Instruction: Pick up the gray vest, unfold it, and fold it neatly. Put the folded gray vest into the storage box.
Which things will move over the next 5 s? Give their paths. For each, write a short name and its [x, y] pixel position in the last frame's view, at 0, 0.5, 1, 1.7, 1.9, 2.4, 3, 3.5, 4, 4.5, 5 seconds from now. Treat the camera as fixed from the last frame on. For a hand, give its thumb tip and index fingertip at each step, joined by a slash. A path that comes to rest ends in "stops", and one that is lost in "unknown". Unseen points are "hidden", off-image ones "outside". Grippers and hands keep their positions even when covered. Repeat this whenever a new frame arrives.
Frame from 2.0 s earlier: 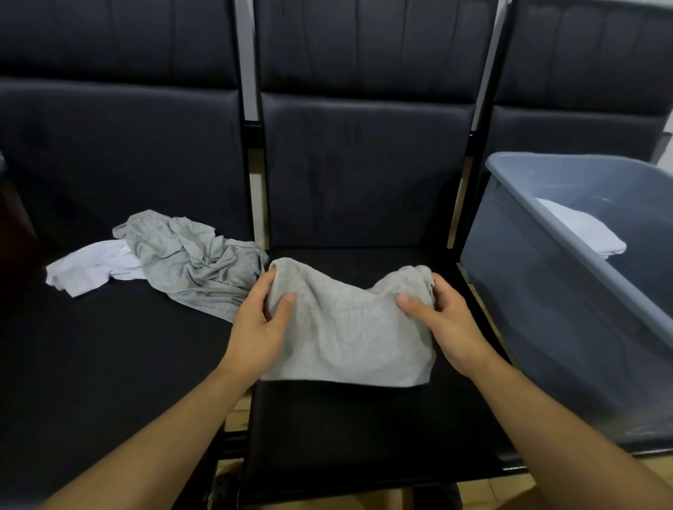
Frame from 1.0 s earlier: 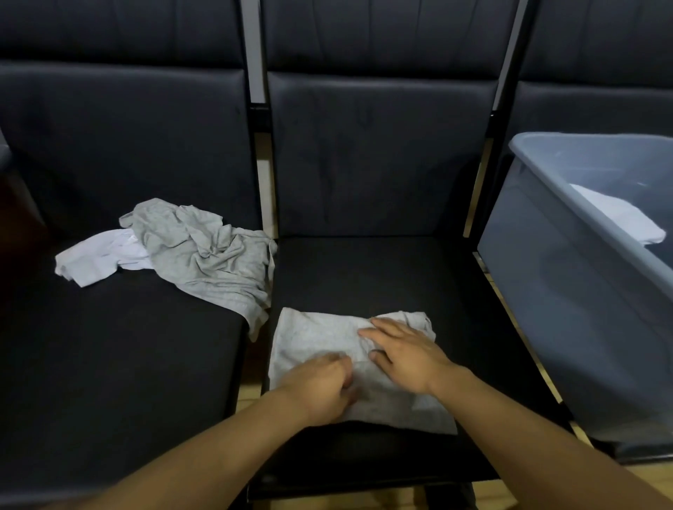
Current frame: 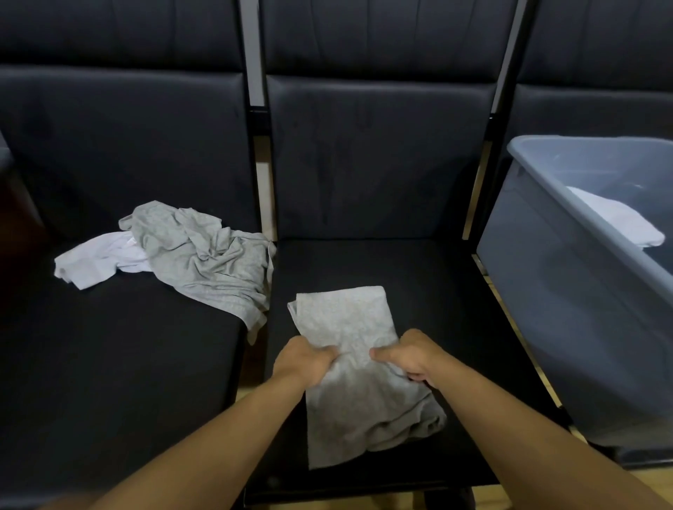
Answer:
gray vest: [355, 373] [353, 305] [355, 337] [348, 363] [351, 360] [356, 370] [370, 340] outside outside outside hidden
left hand: [338, 345]/[323, 353] [324, 271]/[301, 257] [319, 295]/[315, 271] [353, 363]/[345, 322] [355, 359]/[347, 319] [327, 339]/[286, 341] [360, 314]/[350, 297] outside/[648, 151] outside outside [323, 264]/[331, 264]
right hand: [368, 350]/[394, 349] [383, 284]/[384, 272] [372, 310]/[388, 291] [357, 358]/[358, 322] [359, 358]/[365, 323] [378, 337]/[402, 342] [382, 317]/[393, 314] outside outside outside [358, 261]/[349, 258]

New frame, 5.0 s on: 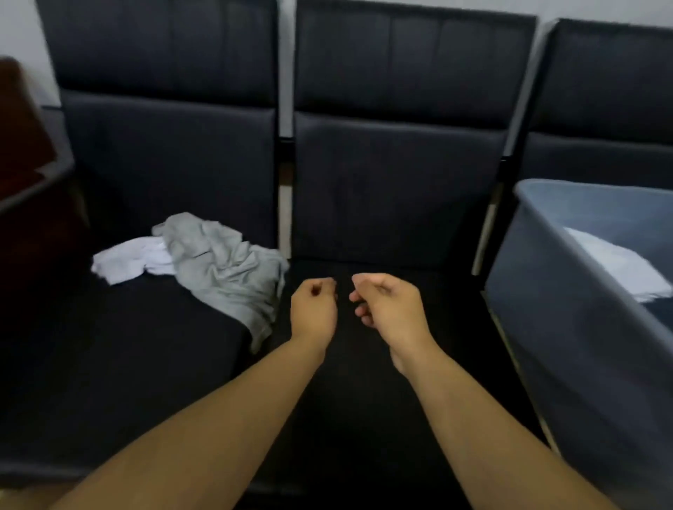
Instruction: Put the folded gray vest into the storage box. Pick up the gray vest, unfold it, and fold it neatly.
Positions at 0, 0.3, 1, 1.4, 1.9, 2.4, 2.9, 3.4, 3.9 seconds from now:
gray vest: [226, 271] [226, 271] [244, 271] [247, 201] [312, 258] [358, 226] [399, 253] [423, 301] [380, 360]
left hand: [329, 281]/[336, 282] [256, 291]/[255, 293] [238, 202]/[236, 207] [227, 69]/[228, 80] [282, 11]/[292, 27] [352, 80]/[359, 113] [410, 138]/[419, 155] [342, 307]/[298, 327] [269, 271]/[276, 292]
right hand: [359, 281]/[351, 277] [323, 305]/[317, 300] [321, 295]/[315, 292] [322, 256]/[351, 250] [420, 173]/[392, 200] outside/[645, 9] outside outside/[637, 96] [529, 333]/[527, 350]

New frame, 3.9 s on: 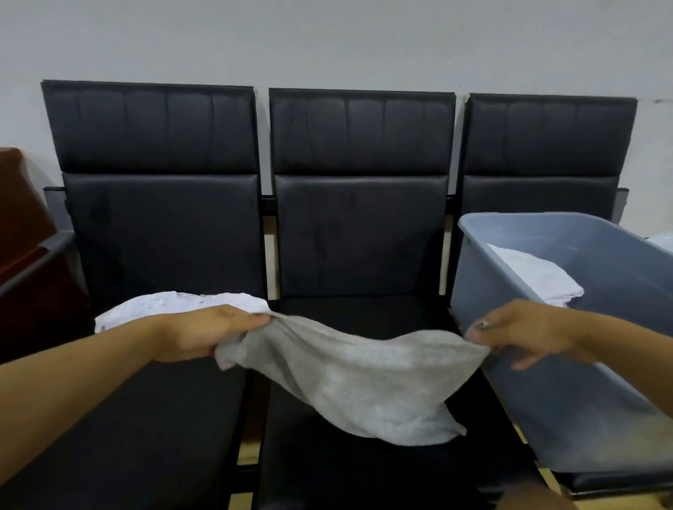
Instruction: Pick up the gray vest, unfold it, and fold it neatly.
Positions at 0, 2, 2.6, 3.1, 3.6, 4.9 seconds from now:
gray vest: [368, 381] [378, 451] [351, 383] [348, 390] [352, 381] [368, 358]
left hand: [273, 314]/[277, 331] [298, 363]/[276, 397] [281, 310]/[264, 329] [290, 310]/[283, 305] [369, 390]/[343, 372] [312, 373]/[291, 380]
right hand: [468, 336]/[471, 349] [518, 335]/[501, 359] [429, 292]/[425, 311] [397, 306]/[404, 301] [352, 348]/[343, 330] [411, 367]/[436, 378]

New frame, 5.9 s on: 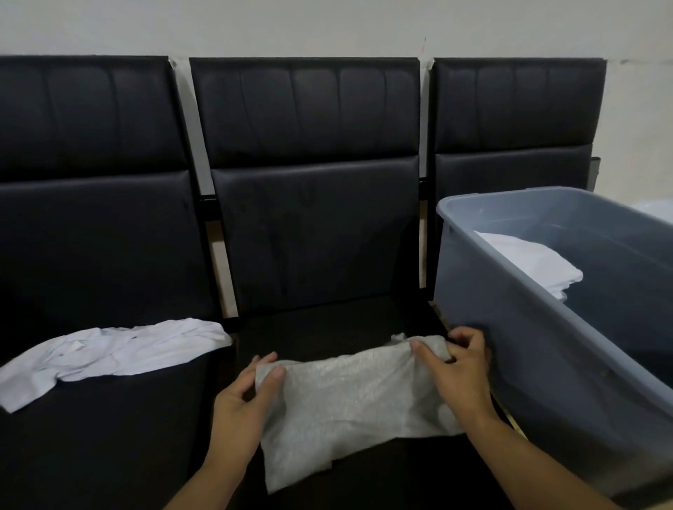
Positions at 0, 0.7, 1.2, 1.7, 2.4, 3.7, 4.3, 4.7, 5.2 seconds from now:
gray vest: [352, 405] [340, 428] [338, 441] [333, 430] [329, 449] [333, 442] [330, 447] [334, 448] [333, 462]
left hand: [282, 370]/[288, 364] [257, 371]/[259, 370] [325, 448]/[320, 458] [305, 447]/[298, 440] [307, 426]/[293, 445] [294, 401]/[281, 380] [326, 432]/[318, 398] [305, 424]/[269, 419] [305, 441]/[276, 459]
right hand: [412, 344]/[426, 348] [388, 355]/[393, 351] [366, 393]/[352, 387] [350, 428]/[345, 392] [347, 433]/[372, 429] [357, 396]/[372, 368] [332, 430]/[328, 393] [341, 404]/[338, 370] [340, 434]/[369, 431]

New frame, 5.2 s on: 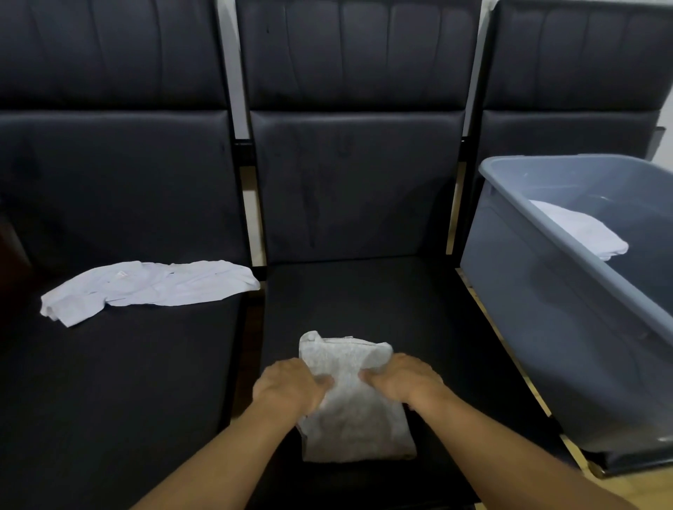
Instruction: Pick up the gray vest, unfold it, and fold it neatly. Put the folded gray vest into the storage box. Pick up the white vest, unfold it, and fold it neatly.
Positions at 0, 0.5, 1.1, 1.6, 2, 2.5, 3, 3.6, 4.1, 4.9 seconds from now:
gray vest: [352, 400] [362, 387] outside [672, 330] stops
white vest: [147, 285] [147, 285] [147, 285] [147, 285] [147, 285] [147, 285] [147, 285] [295, 300] [391, 280] [387, 210]
left hand: [330, 377]/[303, 390] [354, 355]/[350, 362] outside outside/[651, 265] [566, 214]/[576, 217] [254, 284]/[257, 287] [229, 288]/[229, 288] [309, 246]/[310, 253] [389, 188]/[368, 157] [304, 225]/[308, 231]
right hand: [362, 374]/[388, 376] [380, 357]/[392, 341] outside outside [606, 202]/[597, 208] [328, 302]/[320, 299] [315, 321]/[308, 320] [345, 270]/[337, 287] [472, 82]/[437, 127] outside

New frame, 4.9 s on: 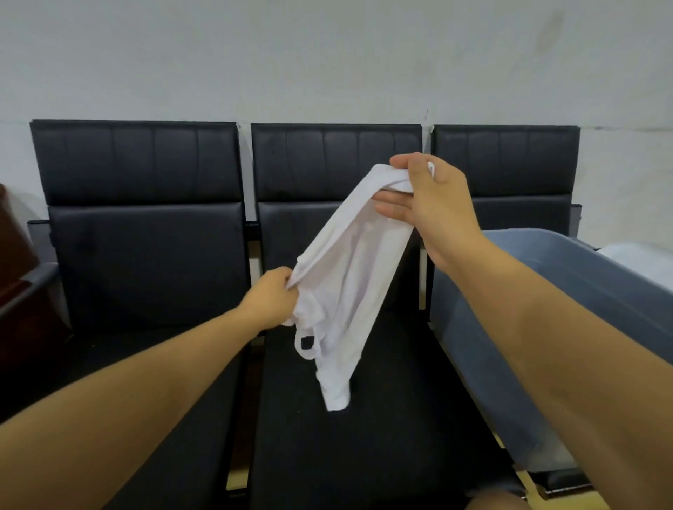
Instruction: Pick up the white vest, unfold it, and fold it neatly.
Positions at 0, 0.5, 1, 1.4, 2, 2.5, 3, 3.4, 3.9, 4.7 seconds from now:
white vest: [345, 279] [364, 324] [347, 386] [365, 363] [363, 316] [369, 313] [348, 298] [358, 245] [356, 332] [354, 443]
left hand: [294, 289]/[297, 292] [238, 236]/[245, 251] [327, 256]/[336, 262] [328, 330]/[326, 372] [279, 248]/[276, 242] [324, 256]/[344, 279] [262, 157]/[270, 181] outside [292, 94]/[282, 128] [317, 301]/[311, 310]
right hand: [417, 160]/[393, 164] [436, 227]/[421, 236] [316, 233]/[303, 267] [329, 220]/[321, 225] [351, 159]/[346, 159] [354, 151]/[347, 146] [416, 110]/[411, 148] outside [413, 92]/[416, 126] [356, 298]/[358, 300]

